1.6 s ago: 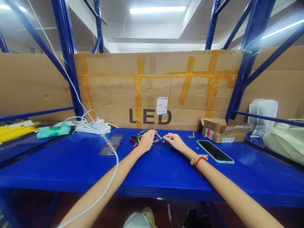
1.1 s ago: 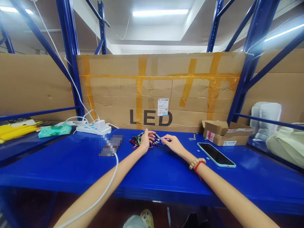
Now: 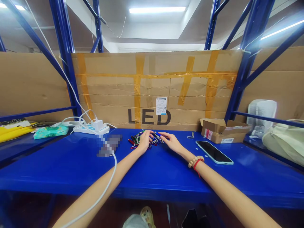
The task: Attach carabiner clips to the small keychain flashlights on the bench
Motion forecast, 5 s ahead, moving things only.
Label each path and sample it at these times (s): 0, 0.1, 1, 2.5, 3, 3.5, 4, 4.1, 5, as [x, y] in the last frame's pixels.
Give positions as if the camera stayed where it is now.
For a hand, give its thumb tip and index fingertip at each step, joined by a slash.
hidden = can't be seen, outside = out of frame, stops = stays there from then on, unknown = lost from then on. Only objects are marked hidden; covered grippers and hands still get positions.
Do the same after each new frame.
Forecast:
silver carabiner clip: [161, 140] [161, 140] [161, 140] [161, 140] [163, 139] [163, 135] [163, 133] [163, 133] [162, 139]
left hand: [149, 131]/[154, 133] [150, 131]/[154, 133] [151, 128]/[152, 131] [158, 133]/[155, 140] [160, 133]/[158, 137] [159, 134]/[159, 138] [161, 133]/[159, 136] stops
right hand: [160, 136]/[156, 133] [159, 137]/[157, 135] [160, 135]/[158, 137] [162, 139]/[160, 136] [161, 133]/[160, 132] [164, 131]/[160, 132] [164, 131]/[161, 132] [164, 131]/[162, 132] [162, 133]/[161, 130]

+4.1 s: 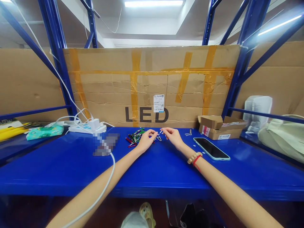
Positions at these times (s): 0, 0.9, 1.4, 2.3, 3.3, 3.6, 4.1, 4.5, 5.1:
right hand: [162, 128]/[159, 130] [160, 131]/[158, 128] [158, 131]/[155, 133] [157, 139]/[154, 136] [157, 136]/[158, 140] [157, 135]/[157, 138] [157, 133]/[157, 139] [156, 134]/[153, 133] [156, 140]/[157, 140]

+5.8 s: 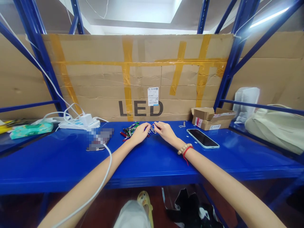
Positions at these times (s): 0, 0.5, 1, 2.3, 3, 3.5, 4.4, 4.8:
blue keychain flashlight: [152, 127] [153, 128] [148, 126] [151, 134] [152, 131] [151, 132] [151, 130] [150, 128]
left hand: [150, 126]/[152, 128] [151, 127]/[154, 131] [150, 124]/[151, 127] [154, 135]/[156, 134] [148, 132]/[153, 133] [151, 132]/[154, 131] [151, 130]/[151, 129] [150, 126]/[150, 127]
right hand: [154, 126]/[153, 129] [154, 126]/[153, 127] [162, 126]/[161, 129] [160, 132]/[159, 133] [155, 133]/[156, 134] [156, 131]/[155, 133] [152, 139]/[151, 137] [154, 138]/[152, 136]

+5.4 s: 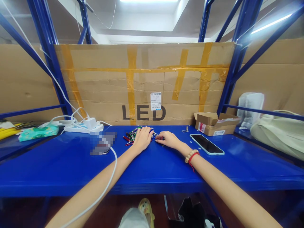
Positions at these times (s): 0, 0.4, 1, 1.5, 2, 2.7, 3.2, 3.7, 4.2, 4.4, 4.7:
right hand: [156, 140]/[155, 140] [156, 134]/[156, 135] [155, 131]/[153, 131] [154, 131]/[153, 132] [154, 132]/[154, 128] [159, 142]/[160, 142] [159, 141]/[160, 141] [157, 131]/[156, 131] [156, 132]/[154, 132] stops

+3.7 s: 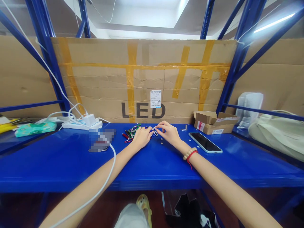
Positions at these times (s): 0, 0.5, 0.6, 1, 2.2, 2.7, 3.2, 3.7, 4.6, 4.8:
right hand: [156, 129]/[155, 129] [156, 129]/[154, 130] [156, 129]/[154, 129] [155, 131]/[154, 130] [153, 131]/[151, 129] [156, 128]/[156, 127] [160, 139]/[162, 139] [160, 140]/[161, 139] [157, 128]/[154, 128] [155, 129]/[154, 129]

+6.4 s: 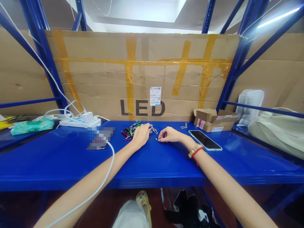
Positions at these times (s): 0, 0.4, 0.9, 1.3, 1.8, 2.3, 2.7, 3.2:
small button battery: [157, 139] [156, 139] [155, 133] [154, 126] hidden hidden hidden hidden
left hand: [150, 128]/[150, 129] [150, 128]/[150, 129] [152, 129]/[151, 131] [152, 129]/[151, 131] [151, 129]/[151, 131] [154, 129]/[151, 131] [154, 130]/[153, 131] [156, 133]/[155, 134]
right hand: [158, 141]/[158, 140] [157, 140]/[155, 139] [155, 135]/[155, 134] [155, 127]/[154, 127] [153, 129]/[153, 128] [161, 133]/[161, 131] [157, 127]/[156, 127] [155, 129]/[155, 129]

